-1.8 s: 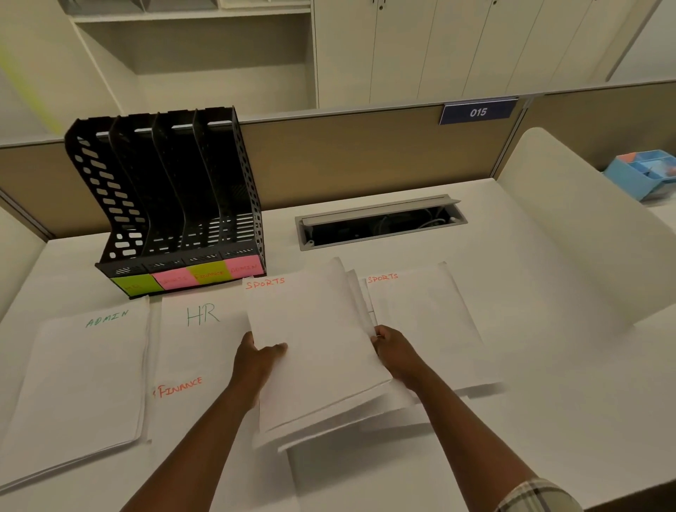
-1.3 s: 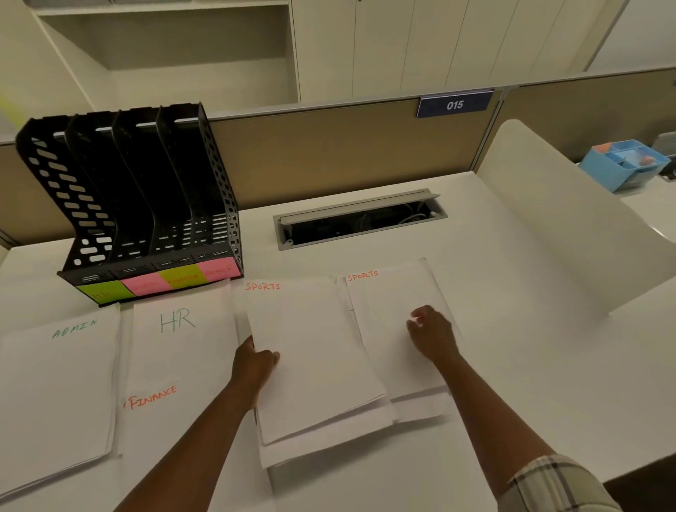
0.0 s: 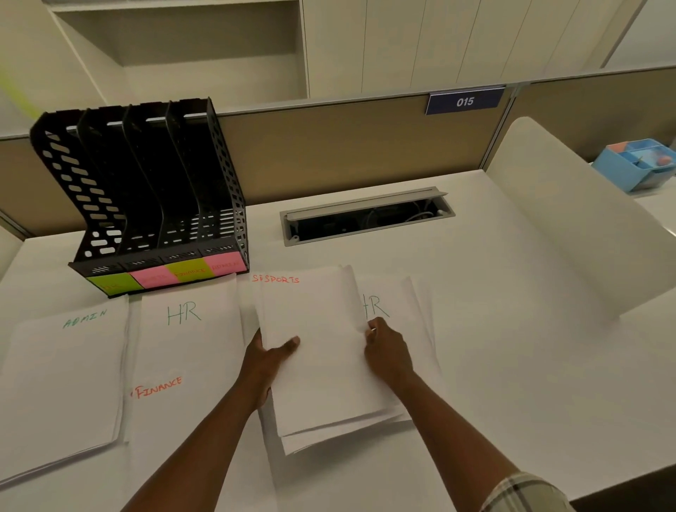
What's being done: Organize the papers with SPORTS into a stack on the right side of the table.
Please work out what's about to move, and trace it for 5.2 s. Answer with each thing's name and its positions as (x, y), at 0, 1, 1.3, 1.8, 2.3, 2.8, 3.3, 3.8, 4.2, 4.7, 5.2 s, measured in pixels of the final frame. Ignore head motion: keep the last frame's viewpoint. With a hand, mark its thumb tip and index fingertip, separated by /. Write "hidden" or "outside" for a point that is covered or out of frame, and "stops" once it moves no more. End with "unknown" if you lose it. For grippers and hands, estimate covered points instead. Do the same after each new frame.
SPORTS paper stack: (322, 354) (179, 381) (163, 392) (144, 399) (216, 355) (218, 284) stops
loose HR sheets: (401, 333) (363, 348) (330, 336) (319, 345) (366, 270) (359, 309) (350, 344) (377, 347) (388, 342) (385, 349) (371, 336)
FINANCE paper sheet: hidden (288, 323) (264, 313) (250, 318) (301, 290) (292, 343) (282, 364) (285, 362) (288, 334) (280, 335) (214, 423)
left hand: (299, 337)/(286, 326) (192, 363)/(180, 346) (176, 376)/(165, 358) (166, 384)/(156, 365) (248, 345)/(238, 332) (269, 308)/(253, 304) (278, 341)/(278, 338) (270, 343)/(256, 335) (258, 329)/(265, 318) (242, 342)/(254, 324) (142, 421)/(154, 429)
right hand: (372, 333)/(369, 331) (387, 332)/(400, 330) (352, 314)/(362, 315) (329, 330)/(345, 318) (387, 255)/(396, 243) (375, 302)/(382, 298) (376, 335)/(382, 330) (412, 344)/(413, 333) (421, 344)/(423, 333) (418, 349)/(423, 337) (399, 335)/(403, 322)

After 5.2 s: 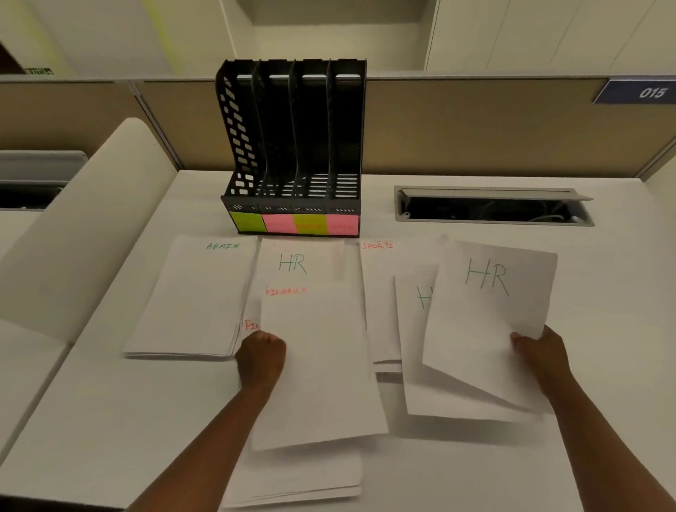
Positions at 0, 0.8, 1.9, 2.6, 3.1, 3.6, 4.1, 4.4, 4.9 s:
loose HR sheets: (481, 329) (432, 332) (280, 307) (286, 312) (300, 324) (297, 322) (297, 327) (304, 351) hidden
HR paper stack: (301, 264) (301, 264) (331, 268) (303, 208) (332, 202) (329, 194) (331, 185) (313, 215) (303, 287)
left hand: (266, 343)/(276, 352) (359, 307)/(359, 327) (237, 317)/(220, 297) (238, 320)/(224, 303) (257, 332)/(260, 277) (269, 318)/(273, 301) (259, 315)/(274, 298) (268, 299)/(274, 296) (273, 274)/(271, 267)
right hand: (514, 337)/(519, 326) (463, 329)/(468, 320) (333, 264)/(350, 254) (336, 195)/(341, 194) (370, 162)/(377, 170) (374, 154)/(385, 155) (382, 148)/(386, 154) (366, 160)/(370, 161) (338, 237)/(351, 231)

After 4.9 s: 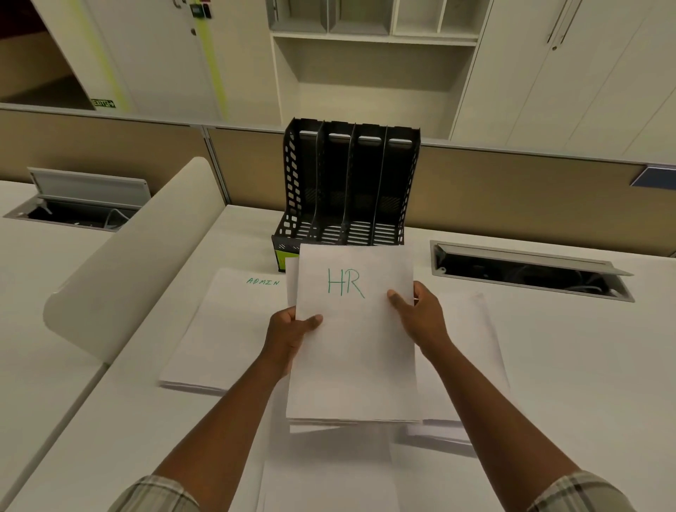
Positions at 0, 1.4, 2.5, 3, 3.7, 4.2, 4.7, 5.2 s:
HR paper stack: (354, 336) (361, 304) (444, 336) (456, 413) (448, 410) stops
FINANCE paper stack: (330, 470) (330, 470) (330, 470) (330, 470) (335, 450) (319, 355) (337, 300) (337, 309)
left hand: (324, 319)/(321, 312) (325, 302)/(325, 293) (401, 339)/(397, 330) (391, 396)/(387, 396) (297, 411)/(272, 405) (284, 330)/(283, 318) (311, 300)/(292, 283) (306, 315)/(301, 307)
right hand: (390, 289)/(400, 284) (395, 292)/(396, 287) (478, 316)/(479, 309) (495, 393)/(508, 389) (370, 400)/(382, 388) (353, 343)/(356, 333) (362, 304)/(366, 293) (362, 323)/(362, 323)

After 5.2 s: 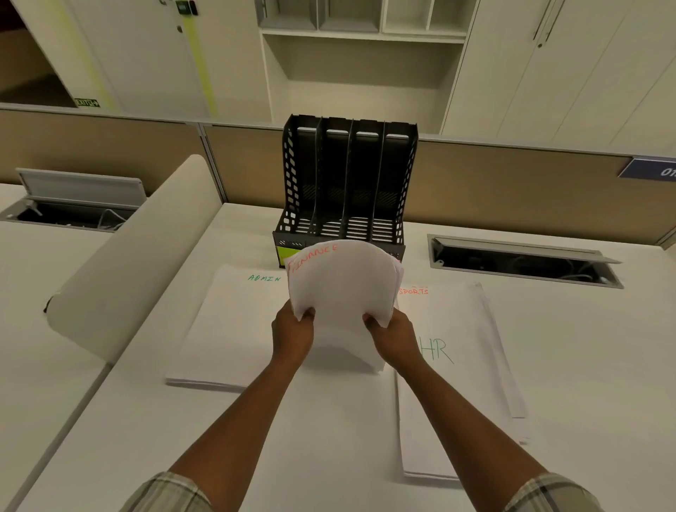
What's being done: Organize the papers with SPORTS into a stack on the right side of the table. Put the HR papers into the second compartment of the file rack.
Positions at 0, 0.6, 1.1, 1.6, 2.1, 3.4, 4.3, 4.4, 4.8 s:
HR paper stack: (452, 396) (452, 396) (452, 396) (457, 398) (463, 356) (273, 163) (298, 188) (296, 193) (290, 195)
FINANCE paper stack: (343, 301) (339, 343) stops
left hand: (312, 308)/(307, 300) (301, 339)/(301, 323) (346, 351)/(351, 337) (421, 370)/(415, 356) (433, 348)/(425, 340) (260, 204)/(250, 187) (288, 208)/(288, 210) (287, 207)/(286, 210) (272, 217)/(268, 216)
right hand: (368, 314)/(367, 315) (378, 350)/(377, 331) (436, 349)/(434, 335) (487, 382)/(502, 368) (507, 340)/(497, 336) (290, 105)/(283, 105) (300, 142)/(297, 145) (296, 147)/(295, 149) (298, 166)/(290, 155)

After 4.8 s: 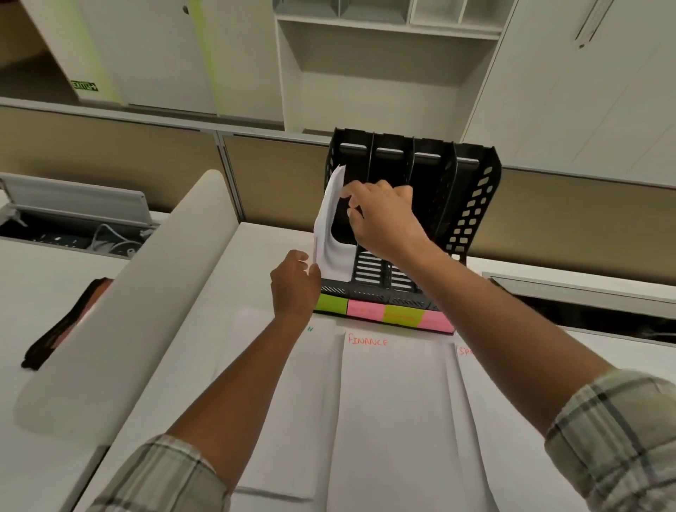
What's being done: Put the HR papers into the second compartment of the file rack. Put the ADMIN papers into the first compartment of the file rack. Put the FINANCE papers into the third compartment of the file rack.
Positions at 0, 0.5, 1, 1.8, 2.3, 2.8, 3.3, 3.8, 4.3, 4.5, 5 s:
HR paper stack: (332, 232) (343, 241) stops
FINANCE paper stack: (395, 424) (395, 424) (395, 424) (395, 424) (395, 424) (395, 424) (395, 424) (395, 424) (395, 424) (395, 424) (406, 435)
ADMIN paper stack: (280, 406) (274, 402) (271, 406) (412, 368) (443, 288) (473, 238) (480, 197) (449, 228) (452, 235) stops
left hand: (312, 265)/(306, 261) (243, 388)/(218, 378) (226, 393)/(222, 387) (366, 389)/(355, 364) (394, 339)/(390, 323) (456, 271)/(450, 245) (466, 243)/(459, 246) (454, 272)/(451, 279) (399, 361)/(394, 342) (355, 406)/(336, 391) (364, 416)/(363, 413)
right hand: (355, 207)/(344, 190) (321, 402)/(327, 383) (307, 386)/(319, 376) (452, 403)/(460, 375) (485, 324)/(499, 307) (540, 169)/(508, 167) (522, 158)/(497, 157) (485, 204)/(459, 198) (482, 344)/(472, 328) (455, 419)/(459, 394) (455, 427)/(452, 415)

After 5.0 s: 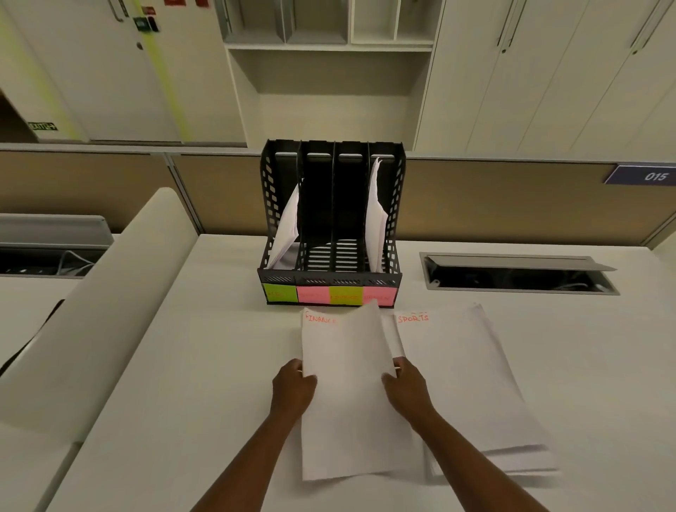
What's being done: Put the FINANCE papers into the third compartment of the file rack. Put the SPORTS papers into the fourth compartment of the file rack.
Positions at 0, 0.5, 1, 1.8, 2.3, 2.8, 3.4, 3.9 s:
SPORTS paper stack: (473, 385) (473, 385) (473, 385) (473, 385) (473, 385) (473, 385) (467, 388) (459, 346)
FINANCE paper stack: (351, 391) (353, 336) (344, 299) (343, 195) (359, 200) (357, 227) (363, 235) (363, 235)
left hand: (311, 378)/(310, 376) (316, 348)/(301, 333) (304, 338)/(307, 335) (333, 234)/(326, 230) (343, 249)/(341, 248) (355, 269)/(357, 268) (433, 368)/(411, 353) (421, 336)/(412, 321)
right hand: (388, 375)/(387, 368) (388, 344)/(392, 326) (377, 291)/(396, 246) (358, 122)/(340, 123) (373, 162)/(355, 163) (417, 194)/(405, 193) (500, 368)/(512, 360) (500, 343)/(501, 336)

